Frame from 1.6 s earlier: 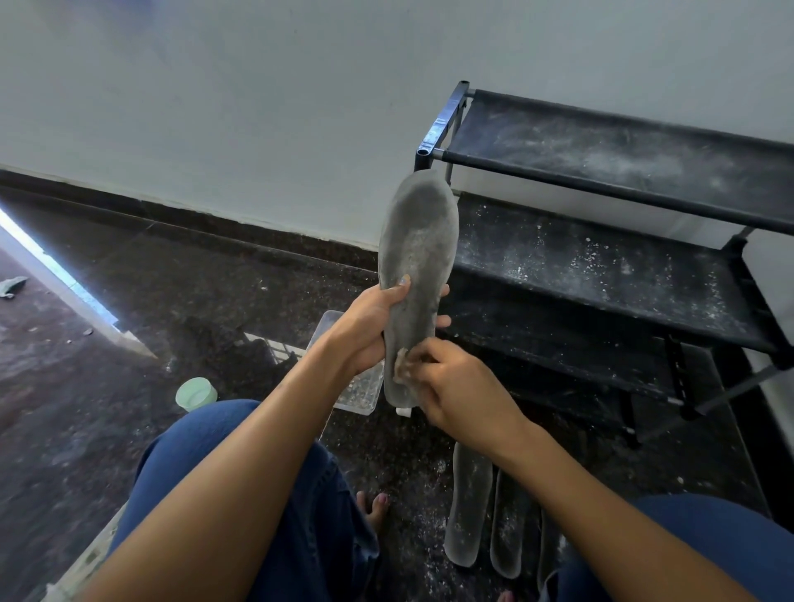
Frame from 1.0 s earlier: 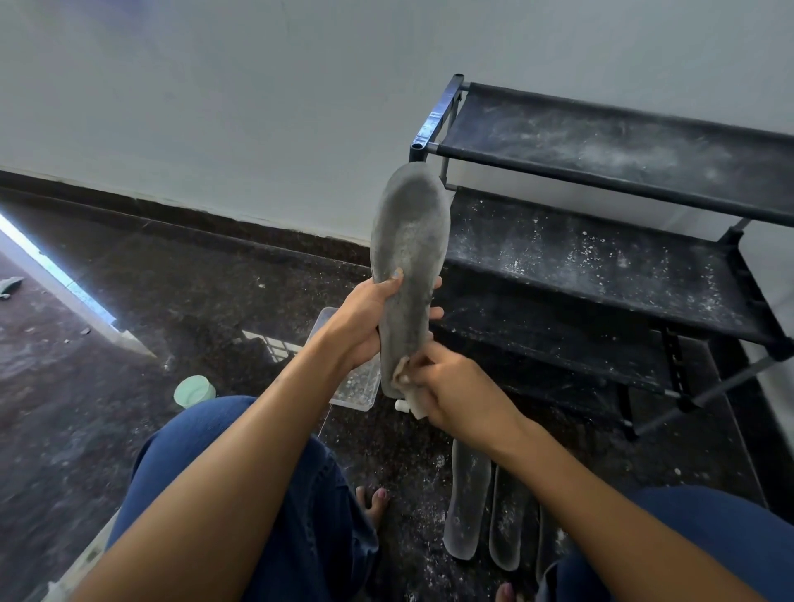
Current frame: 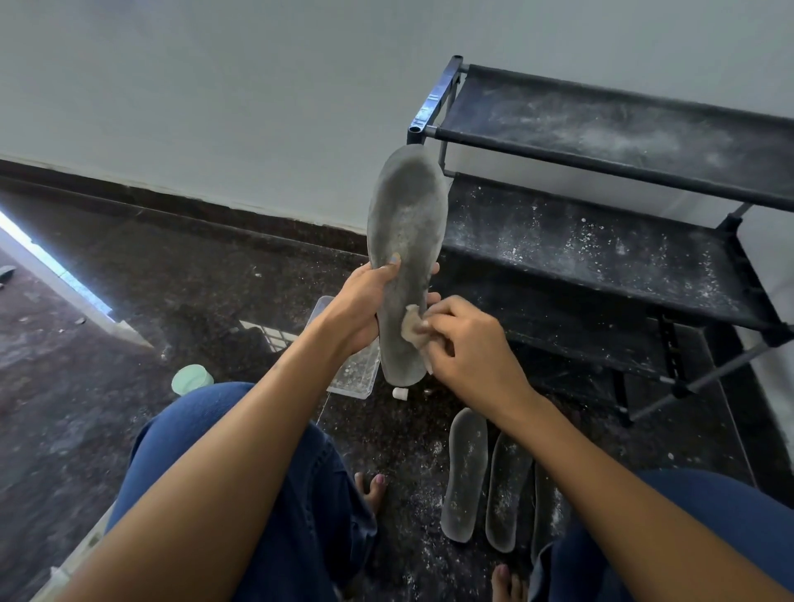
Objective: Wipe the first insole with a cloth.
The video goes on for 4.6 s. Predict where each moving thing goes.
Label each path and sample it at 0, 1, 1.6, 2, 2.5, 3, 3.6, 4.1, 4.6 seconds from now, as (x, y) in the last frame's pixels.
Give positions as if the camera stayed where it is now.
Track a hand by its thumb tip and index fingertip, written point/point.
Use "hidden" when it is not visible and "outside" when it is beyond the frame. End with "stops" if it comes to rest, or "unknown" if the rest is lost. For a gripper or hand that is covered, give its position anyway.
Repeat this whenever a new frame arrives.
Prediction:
grey insole: (406, 261) (412, 269) (420, 274) (409, 278) (426, 289) (419, 283) (432, 295) (444, 323) (422, 295)
small beige cloth: (414, 328) (413, 315) (412, 302) (398, 381) (434, 280) (404, 338) (406, 330) (459, 289) (417, 374)
left hand: (400, 258)/(424, 266) (405, 263)/(430, 274) (407, 258)/(443, 285) (391, 251)/(428, 268) (414, 260)/(450, 282) (400, 248)/(445, 279) (398, 236)/(461, 287) (433, 254)/(486, 325) (420, 278)/(439, 295)
right hand: (428, 333)/(419, 333) (425, 323)/(412, 315) (420, 318)/(413, 298) (412, 378)/(397, 381) (440, 297)/(433, 273) (413, 345)/(408, 347) (414, 324)/(405, 302) (467, 289)/(462, 279) (416, 361)/(412, 360)

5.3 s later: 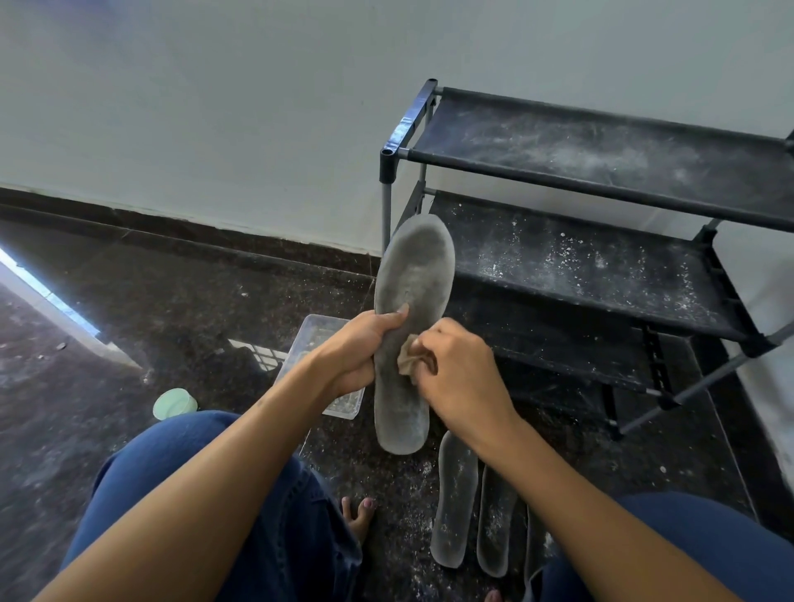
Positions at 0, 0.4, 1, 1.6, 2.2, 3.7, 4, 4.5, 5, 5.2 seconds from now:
grey insole: (408, 329) (390, 312) (387, 307) (391, 304) (401, 302) (429, 336) (435, 350) (431, 352) (429, 350) (428, 345)
small beige cloth: (411, 355) (406, 379) (412, 376) (419, 408) (425, 388) (399, 367) (434, 321) (429, 324) (420, 341) (430, 339)
left hand: (411, 314)/(427, 332) (387, 295)/(412, 305) (383, 292)/(402, 301) (387, 289)/(408, 298) (398, 288)/(420, 297) (409, 275)/(469, 331) (425, 283)/(475, 338) (406, 273)/(471, 343) (401, 271)/(465, 347) (393, 267)/(470, 348)
right hand: (415, 354)/(411, 352) (405, 374)/(408, 379) (416, 372)/(414, 370) (421, 399)/(422, 405) (426, 375)/(426, 387) (406, 365)/(397, 364) (439, 319)/(436, 315) (440, 328)/(431, 323) (427, 346)/(416, 341) (433, 326)/(429, 324)

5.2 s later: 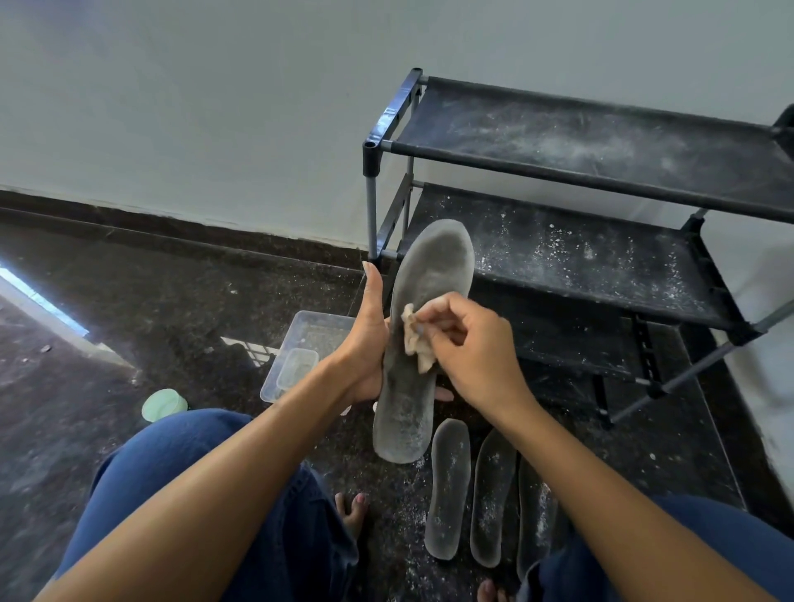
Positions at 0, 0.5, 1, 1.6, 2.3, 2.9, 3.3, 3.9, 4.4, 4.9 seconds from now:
grey insole: (414, 341) (413, 337) (411, 318) (419, 295) (417, 283) (412, 286) (421, 280) (403, 255) (384, 236) (380, 236)
small beige cloth: (416, 336) (405, 323) (388, 336) (386, 351) (399, 330) (385, 355) (401, 331) (393, 349) (426, 323) (404, 346)
left hand: (377, 264)/(457, 344) (382, 264)/(454, 328) (380, 256)/(440, 306) (403, 287)/(442, 314) (398, 274)/(452, 308) (391, 279)/(437, 308) (419, 287)/(433, 319) (396, 283)/(424, 294) (403, 286)/(432, 291) (398, 283)/(423, 291)
right hand: (418, 323)/(413, 321) (412, 334)/(406, 324) (400, 345)/(390, 340) (404, 360)/(394, 358) (403, 341)/(401, 340) (389, 363)/(389, 372) (410, 341)/(406, 347) (395, 355)/(402, 370) (431, 333)/(429, 340) (411, 358)/(414, 369)

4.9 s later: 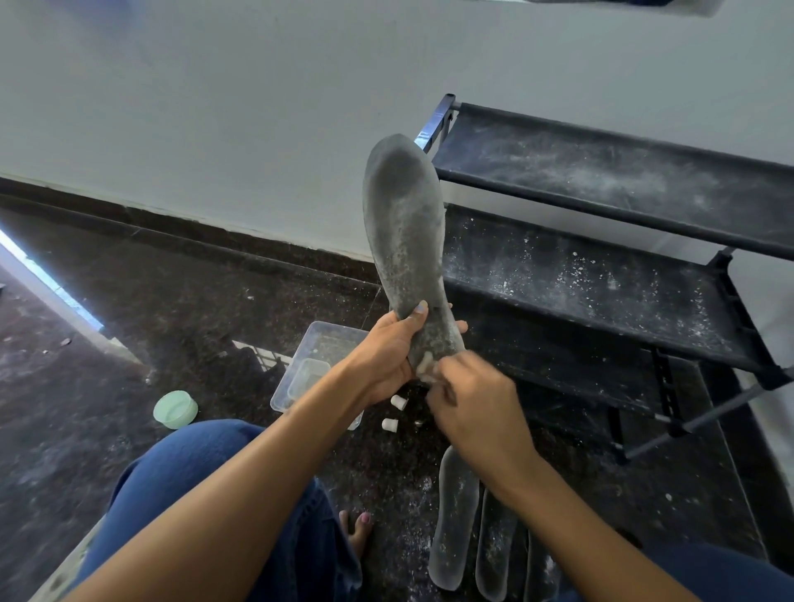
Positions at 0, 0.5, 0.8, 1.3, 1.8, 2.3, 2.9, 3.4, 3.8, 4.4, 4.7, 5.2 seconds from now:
grey insole: (409, 257) (409, 256) (413, 260) (412, 263) (414, 265) (412, 261) (416, 263) (414, 264) (429, 268) (410, 358) (434, 393) (440, 410)
small beige cloth: (428, 369) (455, 354) (453, 359) (439, 374) (461, 370) (465, 365) (449, 364) (420, 375) (451, 358) (452, 386) (432, 371) (439, 364)
left hand: (424, 305)/(449, 314) (426, 307)/(452, 316) (430, 309)/(455, 318) (427, 309)/(451, 320) (425, 312)/(451, 323) (421, 309)/(446, 320) (425, 313)/(450, 323) (423, 312)/(448, 323) (438, 319)/(466, 328) (366, 255)/(438, 288) (409, 275)/(476, 337) (416, 289)/(486, 352)
right hand: (434, 381)/(437, 393) (456, 359)/(456, 366) (454, 364)/(454, 371) (440, 385)/(436, 389) (462, 372)/(462, 377) (467, 369)/(468, 373) (445, 369)/(440, 366) (423, 388)/(421, 392) (447, 355)/(447, 348) (446, 379)/(449, 382) (431, 371)/(433, 375) (436, 364)/(438, 351)

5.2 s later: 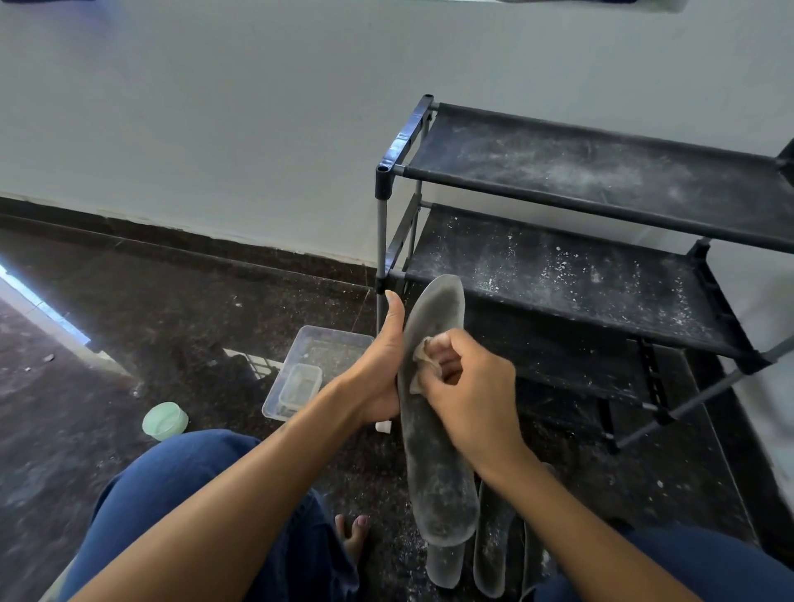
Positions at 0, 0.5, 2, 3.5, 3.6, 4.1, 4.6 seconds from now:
grey insole: (427, 410) (426, 408) (408, 440) (410, 430) (412, 426) (395, 408) (406, 467)
small beige cloth: (424, 364) (402, 379) (442, 325) (455, 329) (440, 350) (458, 529) (438, 505)
left hand: (399, 290)/(471, 350) (372, 277)/(458, 355) (436, 362)/(468, 334) (429, 339)/(450, 337) (424, 334)/(441, 332) (393, 335)/(408, 324) (426, 407)/(412, 420)
right hand: (421, 363)/(422, 351) (402, 379)/(398, 377) (444, 323)/(434, 306) (460, 328)/(449, 321) (444, 349)/(434, 342) (456, 507)/(436, 512) (437, 497)/(420, 489)

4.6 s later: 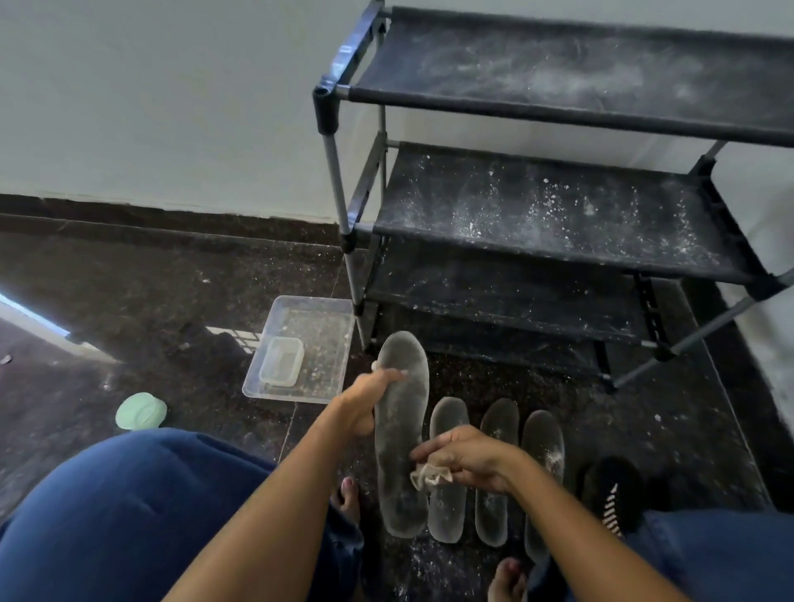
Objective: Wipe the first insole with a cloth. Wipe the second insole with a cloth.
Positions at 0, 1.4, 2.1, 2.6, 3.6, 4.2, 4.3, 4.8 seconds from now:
grey insole: (399, 432) (389, 455) stops
small beige cloth: (431, 475) (454, 499) (451, 497) (459, 443) (525, 389) (532, 251) (521, 262) (504, 256)
grey insole with white specks: (448, 472) (448, 472) (439, 467) (444, 402) (463, 343) (476, 411) (474, 409) (464, 419)
left hand: (410, 373)/(398, 387) (415, 464)/(416, 464) (426, 478)/(432, 478) (419, 417)/(429, 412) (406, 209)/(523, 245) (484, 275)/(559, 307) (483, 270)/(554, 305) (448, 255)/(559, 314)
right hand: (429, 467)/(411, 460) (454, 490)/(461, 484) (450, 492)/(454, 487) (463, 434)/(459, 437) (518, 391)/(496, 388) (544, 247)/(522, 238) (530, 254)/(513, 246) (517, 256)/(500, 274)

